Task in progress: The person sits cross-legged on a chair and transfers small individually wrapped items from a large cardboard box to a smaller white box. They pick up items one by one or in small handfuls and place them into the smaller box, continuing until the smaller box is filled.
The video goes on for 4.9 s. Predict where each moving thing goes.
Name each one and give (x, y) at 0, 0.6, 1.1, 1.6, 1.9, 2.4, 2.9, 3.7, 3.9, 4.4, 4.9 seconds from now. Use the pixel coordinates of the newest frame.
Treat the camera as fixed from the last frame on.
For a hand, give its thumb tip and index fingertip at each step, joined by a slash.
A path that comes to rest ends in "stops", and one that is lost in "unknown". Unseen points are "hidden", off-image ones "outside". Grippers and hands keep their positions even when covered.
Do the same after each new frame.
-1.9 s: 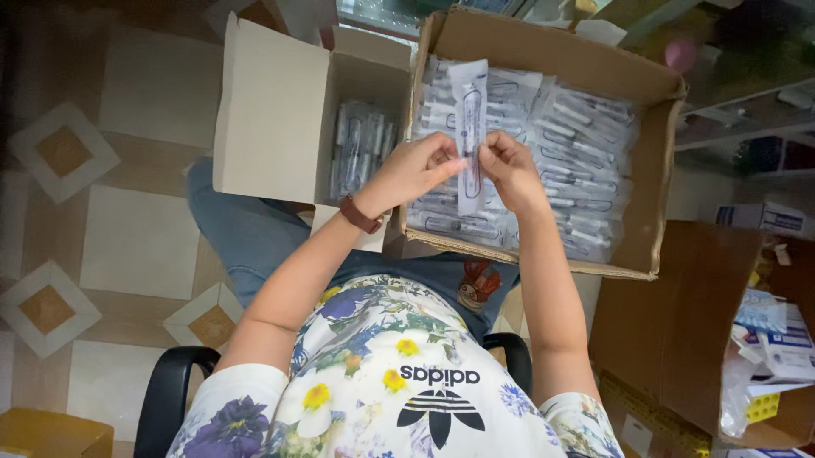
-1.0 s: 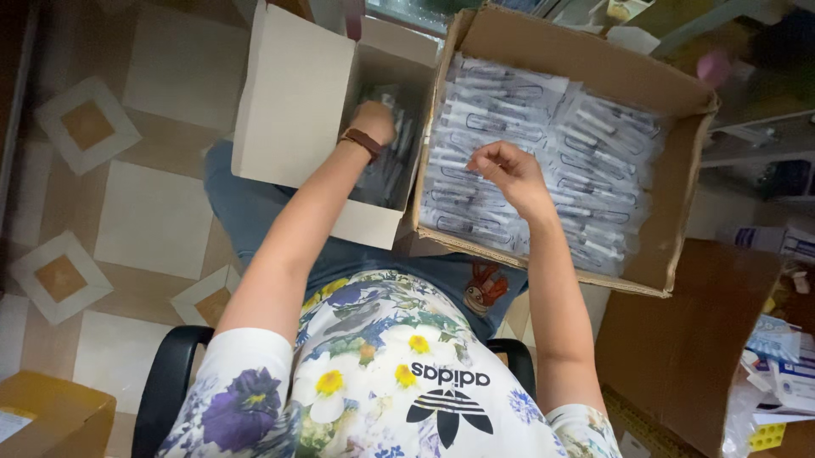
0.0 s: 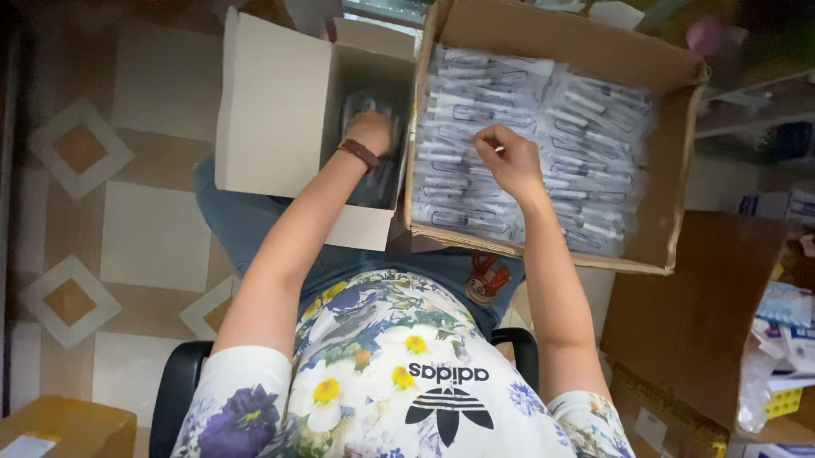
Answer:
wrapped syringe: hidden (490, 115) (488, 116) (508, 103) (468, 130) (380, 77) (353, 110) hidden hidden hidden hidden
left hand: (385, 122)/(381, 125) (455, 176)/(447, 122) (445, 175)/(448, 144) (440, 172)/(440, 140) (443, 156)/(450, 129) (374, 126)/(365, 87) (360, 130)/(360, 124) (366, 148)/(364, 147) (364, 145)/(360, 143) (368, 183)/(365, 181) (428, 140)/(429, 97)
right hand: (478, 144)/(477, 138) (505, 140)/(509, 114) (509, 125)/(509, 119) (504, 111)/(502, 107) (466, 136)/(458, 127) (478, 135)/(461, 116) (467, 145)/(453, 133) (471, 140)/(460, 130) (480, 137)/(468, 124) (489, 133)/(478, 121) (498, 160)/(497, 131)

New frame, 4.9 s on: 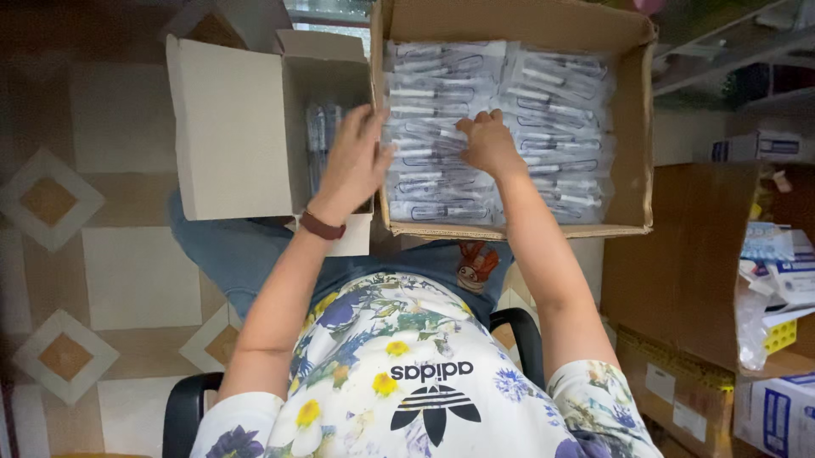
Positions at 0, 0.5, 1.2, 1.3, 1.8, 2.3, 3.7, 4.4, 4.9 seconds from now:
wrapped syringe: (443, 127) (458, 131) (385, 96) (358, 87) (328, 113) hidden hidden hidden hidden
left hand: (390, 149)/(383, 107) (399, 167)/(394, 129) (384, 103)/(378, 88) (356, 90)/(346, 76) (320, 126)/(319, 126) (315, 139)/(316, 144) (353, 145)/(352, 126) (407, 184)/(400, 149) (399, 176)/(400, 138)
right hand: (467, 155)/(460, 127) (459, 138)/(468, 138) (431, 143)/(421, 142) (422, 147)/(416, 142) (417, 168)/(418, 154) (420, 167)/(422, 152) (452, 157)/(445, 138) (453, 144)/(456, 139) (451, 151)/(456, 152)

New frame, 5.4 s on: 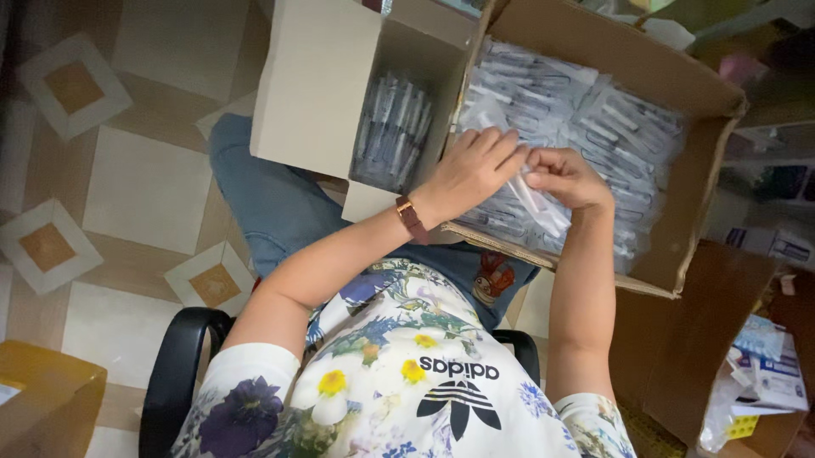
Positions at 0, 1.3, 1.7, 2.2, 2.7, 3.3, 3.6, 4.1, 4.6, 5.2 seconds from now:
wrapped syringe: (520, 178) (395, 98) hidden hidden hidden hidden hidden hidden hidden hidden
wrapped syringe: hidden hidden hidden hidden (486, 158) (488, 152) (507, 137) (499, 162) (472, 82) (437, 102)
left hand: (506, 170)/(524, 145) (397, 129)/(393, 129) (398, 129)/(393, 128) (387, 132)/(386, 132) (411, 112)/(415, 96) (463, 166)/(470, 115) (462, 169)/(473, 119) (486, 170)/(504, 152) (442, 99)/(447, 76) (436, 107)/(439, 96)
right hand: (528, 179)/(532, 179) (509, 171)/(510, 155) (507, 173)/(510, 153) (505, 172)/(509, 152) (506, 166)/(506, 145) (496, 162)/(499, 157) (520, 144)/(512, 154) (510, 172)/(502, 183) (533, 152)/(511, 151) (518, 169)/(520, 153)

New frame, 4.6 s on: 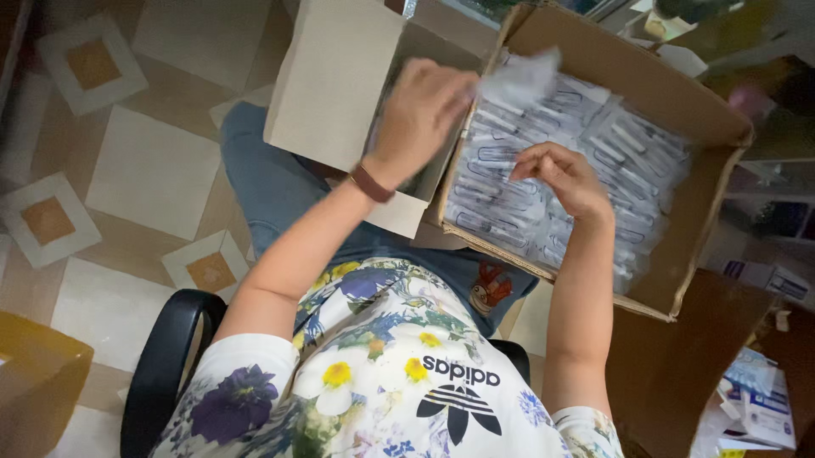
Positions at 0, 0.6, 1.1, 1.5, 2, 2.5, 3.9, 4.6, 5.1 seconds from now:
wrapped syringe: (494, 87) (454, 106) (450, 77) (445, 92) hidden hidden hidden hidden hidden
wrapped syringe: hidden hidden hidden hidden hidden hidden (520, 139) (573, 105) (509, 155)
left hand: (462, 100)/(470, 78) (452, 111)/(456, 100) (443, 105)/(437, 88) (437, 116)/(438, 109) (436, 112)/(430, 119) (425, 128)/(422, 126) (492, 191)/(508, 144) (485, 192)/(503, 155) (474, 167)/(514, 137)
right hand: (544, 162)/(521, 160) (524, 180)/(528, 165) (521, 181)/(525, 167) (520, 181)/(526, 166) (519, 182)/(525, 167) (517, 181)/(523, 167) (524, 160)/(531, 136) (564, 136)/(562, 137) (517, 180)/(509, 180)

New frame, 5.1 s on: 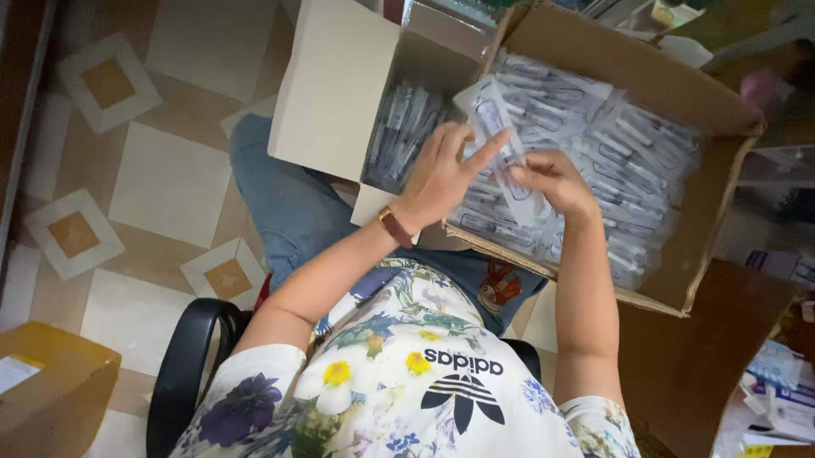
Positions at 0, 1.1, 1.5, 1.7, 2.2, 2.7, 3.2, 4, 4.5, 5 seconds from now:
wrapped syringe: (502, 150) (397, 91) hidden hidden hidden hidden hidden hidden hidden hidden
left hand: (468, 164)/(503, 132) (388, 108)/(387, 115) (387, 121)/(384, 124) (387, 134)/(383, 137) (384, 129)/(379, 132) (395, 89)/(394, 89) (390, 82)/(394, 69) (398, 100)/(397, 105) (396, 98)/(394, 101) (393, 122)/(388, 122)
right hand: (513, 175)/(505, 175) (491, 173)/(496, 160) (492, 175)/(498, 160) (493, 176)/(500, 160) (494, 178)/(498, 162) (493, 177)/(500, 161) (498, 176)/(501, 160) stops

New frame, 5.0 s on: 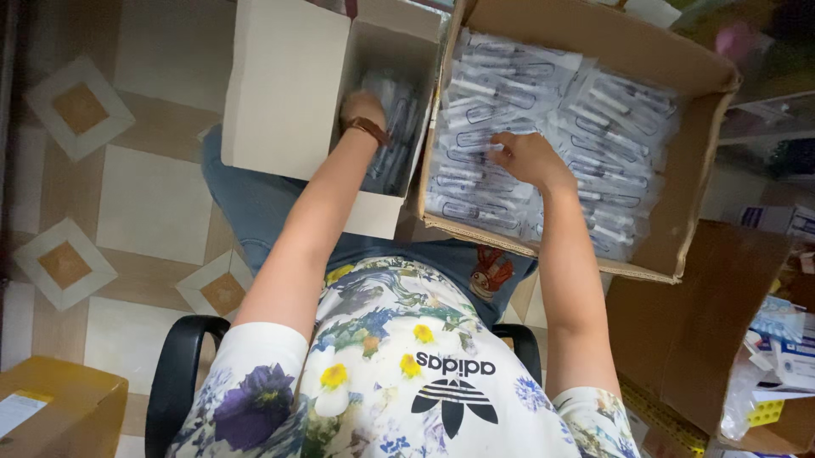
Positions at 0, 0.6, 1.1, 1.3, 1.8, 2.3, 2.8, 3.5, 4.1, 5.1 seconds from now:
wrapped syringe: (489, 112) (489, 112) (489, 112) (489, 112) (497, 121) (445, 139) (452, 112) (359, 82) hidden hidden
left hand: (376, 112)/(371, 112) (399, 154)/(401, 144) (430, 179)/(428, 148) (439, 183)/(434, 149) (436, 186)/(427, 148) (468, 183)/(465, 145) (431, 146)/(451, 101) (368, 105)/(368, 109) (364, 106)/(363, 109) (447, 165)/(456, 130)
right hand: (491, 156)/(494, 141) (493, 153)/(496, 138) (510, 147)/(509, 123) (513, 146)/(507, 126) (524, 135)/(520, 124) (475, 137)/(466, 129) (467, 137)/(462, 127) (518, 122)/(513, 105) (514, 124)/(510, 114) (483, 184)/(479, 157)

